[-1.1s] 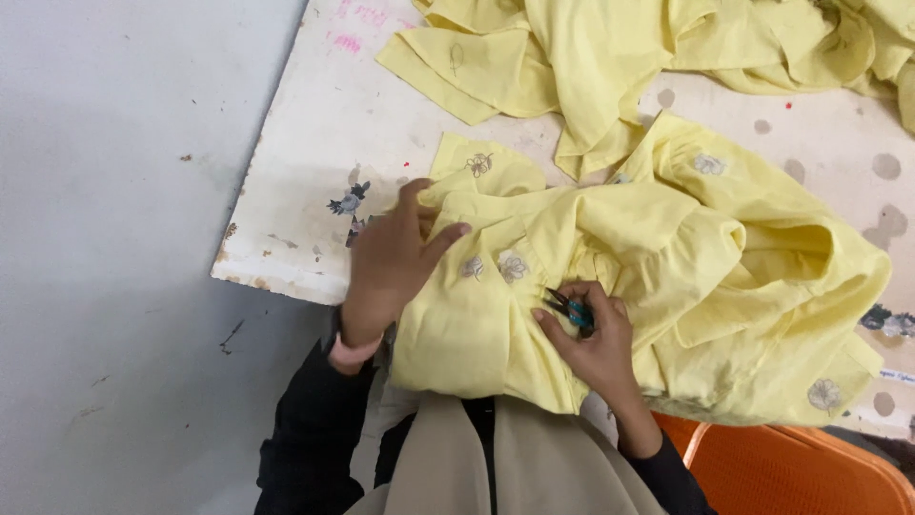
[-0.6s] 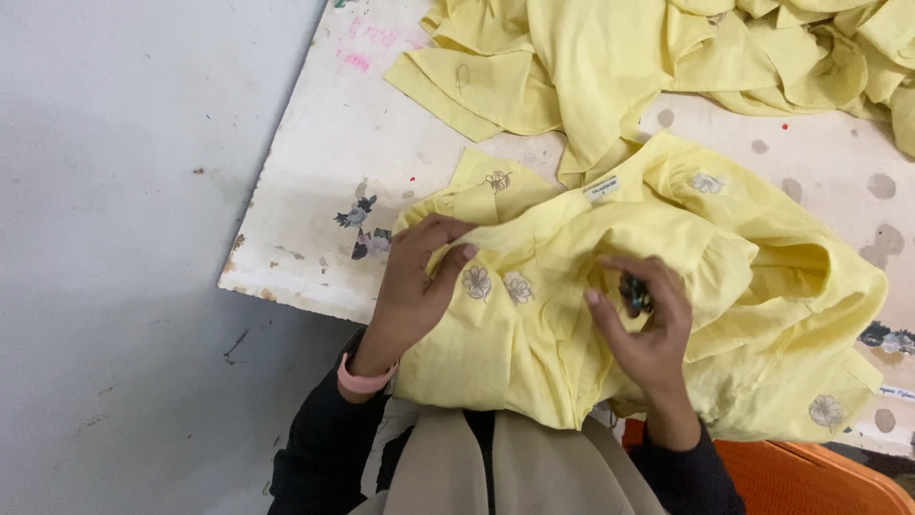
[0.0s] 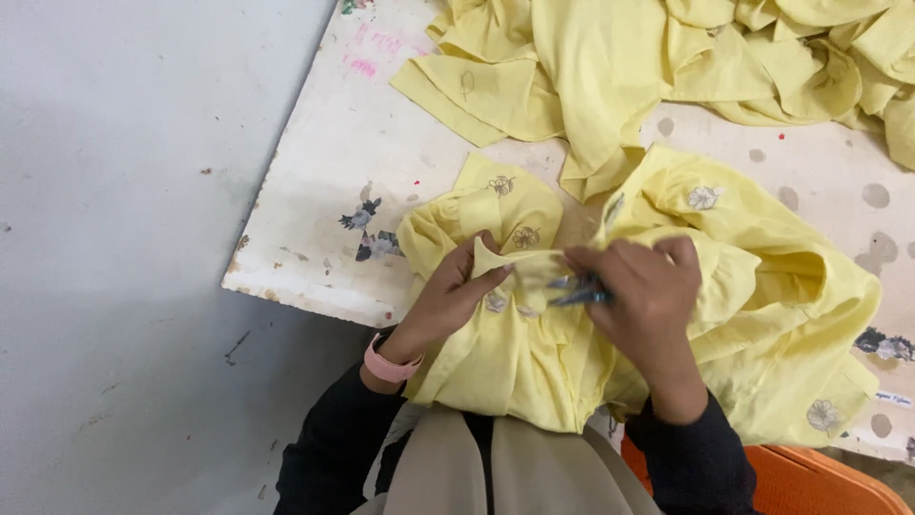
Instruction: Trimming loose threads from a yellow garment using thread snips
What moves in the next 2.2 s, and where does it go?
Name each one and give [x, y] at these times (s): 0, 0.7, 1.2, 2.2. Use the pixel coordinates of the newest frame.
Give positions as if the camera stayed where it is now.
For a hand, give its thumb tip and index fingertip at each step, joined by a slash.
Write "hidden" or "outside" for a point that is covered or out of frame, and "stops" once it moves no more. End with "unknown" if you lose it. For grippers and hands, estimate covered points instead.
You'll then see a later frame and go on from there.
black and teal thread snips: [580, 290] [587, 297] [546, 325] [652, 322]
left hand: [512, 269]/[503, 267] [508, 278]/[503, 276] [456, 301]/[455, 286] [599, 270]/[588, 219]
right hand: [578, 264]/[568, 255] [590, 292]/[599, 290] [531, 336]/[538, 308] [602, 309]/[615, 285]

